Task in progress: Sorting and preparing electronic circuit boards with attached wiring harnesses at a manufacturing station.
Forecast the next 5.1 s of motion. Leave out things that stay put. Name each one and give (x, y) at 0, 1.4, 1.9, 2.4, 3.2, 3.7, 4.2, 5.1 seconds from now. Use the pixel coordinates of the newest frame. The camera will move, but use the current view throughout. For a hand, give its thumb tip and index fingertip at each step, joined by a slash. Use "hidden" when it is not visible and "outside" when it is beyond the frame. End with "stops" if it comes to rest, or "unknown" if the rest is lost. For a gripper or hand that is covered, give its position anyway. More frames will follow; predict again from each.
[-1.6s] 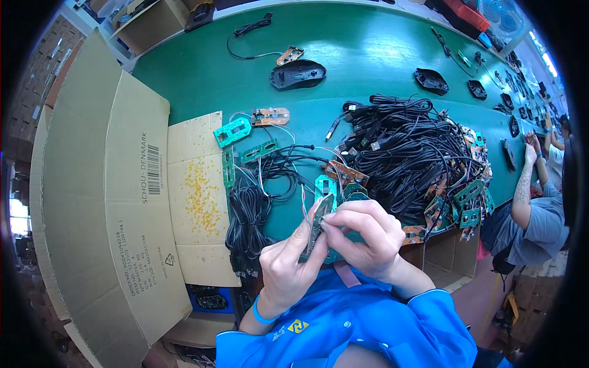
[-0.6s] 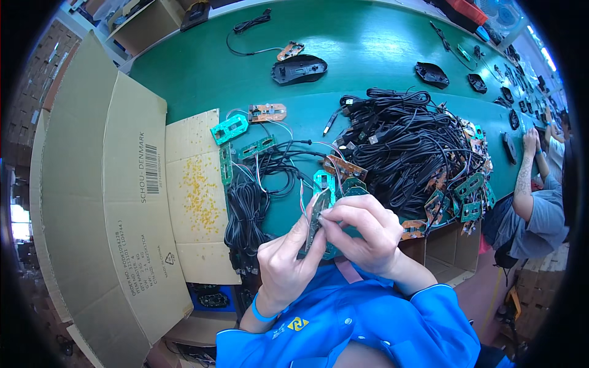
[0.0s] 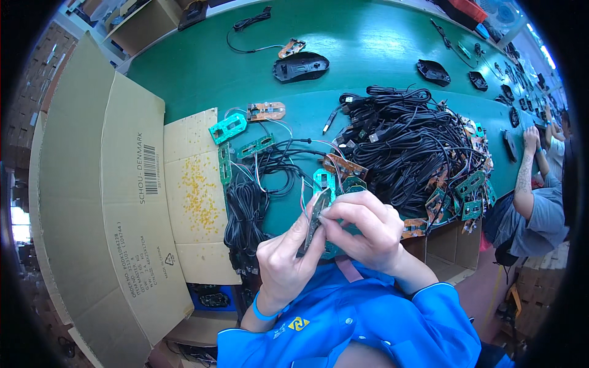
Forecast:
green and orange wired circuit board: (316, 219) hidden hidden (256, 120) (232, 126) stops
green and orange wired circuit board: (324, 181) (324, 181) (324, 181) (324, 181) (324, 181) (319, 189) (303, 178) (308, 182)
orange-faced wired circuit board: hidden hidden hidden (318, 269) (318, 269) (316, 270) (317, 242) (314, 232)
left hand: (318, 232)/(312, 201) (323, 227)/(322, 214) (321, 242)/(323, 225) (250, 140)/(264, 141) (291, 219)/(301, 202) (305, 242)/(311, 227) (302, 212)/(308, 191) (304, 193)/(311, 174)
right hand: (327, 221)/(328, 211) (211, 213)/(211, 212) (195, 214)/(194, 211) (364, 205)/(363, 198) (329, 220)/(326, 210) (332, 194)/(326, 178) (320, 194)/(311, 177) (320, 201)/(318, 187)

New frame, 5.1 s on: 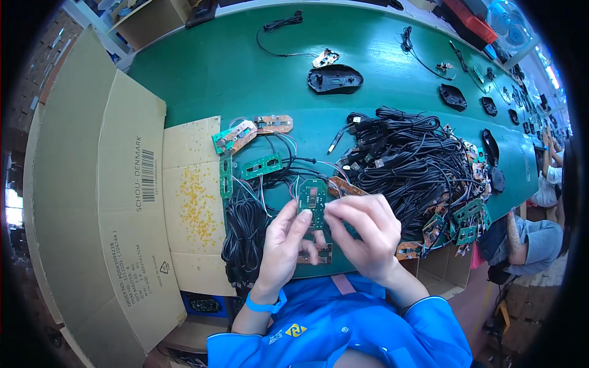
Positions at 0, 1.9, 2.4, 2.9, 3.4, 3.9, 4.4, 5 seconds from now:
green and orange wired circuit board: (312, 202) (309, 206) (308, 205) (305, 204) (305, 203) (295, 187) (279, 184) (262, 195)
right hand: (323, 222)/(322, 209) (317, 211)/(316, 203) (316, 211)/(316, 200) (315, 210)/(315, 200) (314, 207)/(316, 202) (206, 230)/(203, 224) (178, 250)/(177, 244) (354, 220)/(359, 207)

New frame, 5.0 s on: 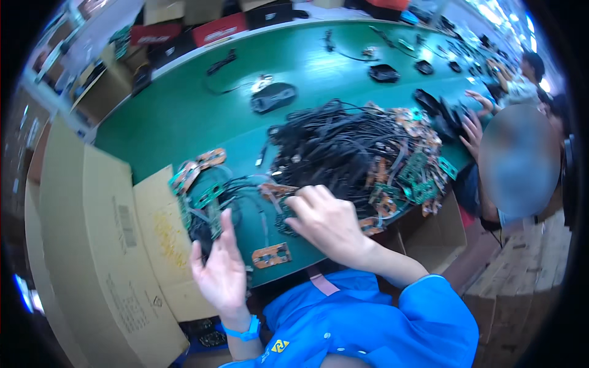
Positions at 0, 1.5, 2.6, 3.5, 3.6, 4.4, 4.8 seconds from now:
green and orange wired circuit board: (215, 219) (248, 232) stops
circuit board with black USB cable: hidden hidden (422, 197) (396, 168) (390, 166) (389, 197) (410, 196)
circuit board with black USB cable: hidden hidden (414, 175) (311, 184) (306, 185) (360, 157) (360, 192)
left hand: (195, 243)/(217, 215) (223, 252)/(216, 220) (402, 32)/(355, 33) (207, 27)/(184, 59) (215, 28)/(187, 60) outside outside
right hand: (293, 215)/(291, 201) (347, 150)/(341, 137) (401, 168)/(397, 160) (363, 134)/(352, 142) (360, 128)/(350, 135) (339, 158)/(336, 145) (361, 168)/(360, 171)

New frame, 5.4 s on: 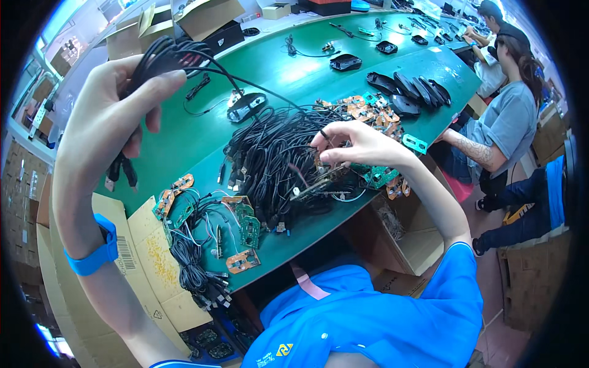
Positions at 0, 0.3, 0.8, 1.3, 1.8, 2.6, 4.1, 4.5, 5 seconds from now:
circuit board with black USB cable: (333, 167) (327, 174) (348, 168) (264, 121) (131, 143) (150, 140) (151, 163) stops
circuit board with black USB cable: (311, 189) (304, 184) (300, 182) (231, 171) (154, 144) (160, 155) (152, 177) (156, 173) (138, 189)
left hand: (179, 74)/(160, 94) (165, 80)/(152, 102) (127, 85)/(130, 113) (79, 59)/(91, 60) (122, 88)/(134, 68) (109, 118)/(112, 108) (68, 164)/(62, 150) (142, 167)/(132, 170) (139, 190)/(135, 186)
right hand: (322, 157)/(324, 157) (338, 175)/(336, 164) (357, 162)/(353, 160) (298, 115)/(291, 115) (154, 58)/(158, 63) (127, 83)/(123, 91) (142, 135)/(137, 116) (218, 125)/(203, 109) (247, 114)/(235, 101)

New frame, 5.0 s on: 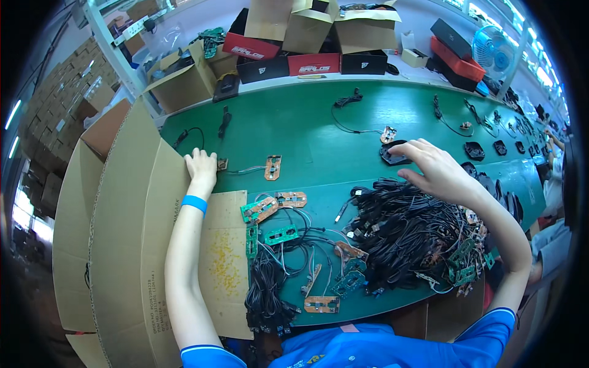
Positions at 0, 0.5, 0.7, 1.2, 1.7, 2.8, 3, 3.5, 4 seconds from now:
circuit board with black USB cable: (272, 167) (272, 167) (272, 167) (288, 169) (294, 165) (292, 160) (295, 155) (309, 156) (309, 156)
circuit board with black USB cable: (221, 165) (230, 161) (233, 159) (234, 161) hidden (207, 164) stops
left hand: (221, 166)/(218, 160) (236, 165)/(229, 160) (236, 165)/(228, 160) (238, 170)/(224, 153) (270, 135)/(264, 131) (295, 173)/(286, 157) (288, 160)/(282, 140) (235, 200)/(236, 175) (251, 246)/(254, 219)
right hand: (405, 175)/(398, 154) (412, 179)/(406, 163) (414, 177)/(408, 162) (423, 176)/(419, 163) (423, 179)/(420, 169) (432, 183)/(431, 176) (451, 187)/(451, 180) (509, 194)/(511, 189) (475, 190)/(489, 180)

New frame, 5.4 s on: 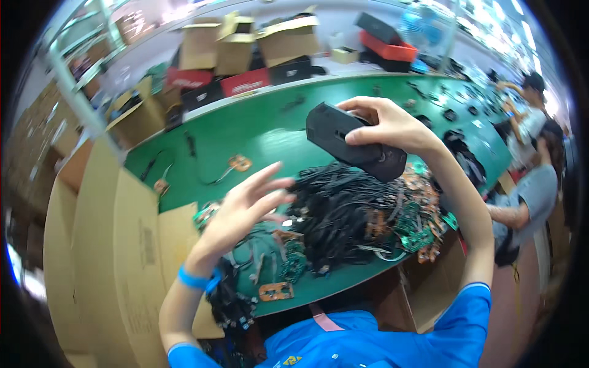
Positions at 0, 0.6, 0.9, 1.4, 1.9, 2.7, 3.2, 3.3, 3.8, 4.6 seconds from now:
black mouse base shell: (339, 133) (185, 167) (174, 167) (180, 194) (183, 196) (187, 193) (184, 193) (185, 193) (183, 185) (188, 183)
black mouse base shell: (379, 161) (259, 153) (260, 160) (271, 175) (270, 176) (276, 172) (258, 175) (253, 172) (260, 166) (260, 166)
left hand: (283, 193)/(280, 167) (183, 180)/(187, 176) (173, 183)/(173, 179) (168, 201)/(171, 189) (182, 207)/(182, 197) (177, 203)/(180, 198) (173, 204)/(177, 200) (174, 205)/(179, 200) (172, 195)/(176, 190) (161, 238)/(156, 220)
right hand: (353, 137)/(341, 119) (252, 166)/(240, 152) (265, 171)/(252, 165) (298, 168)/(291, 160) (284, 178)/(285, 173) (285, 163)/(278, 162) (275, 179)/(268, 176) (269, 179)/(264, 175) (285, 155)/(283, 151) (203, 339)/(198, 342)

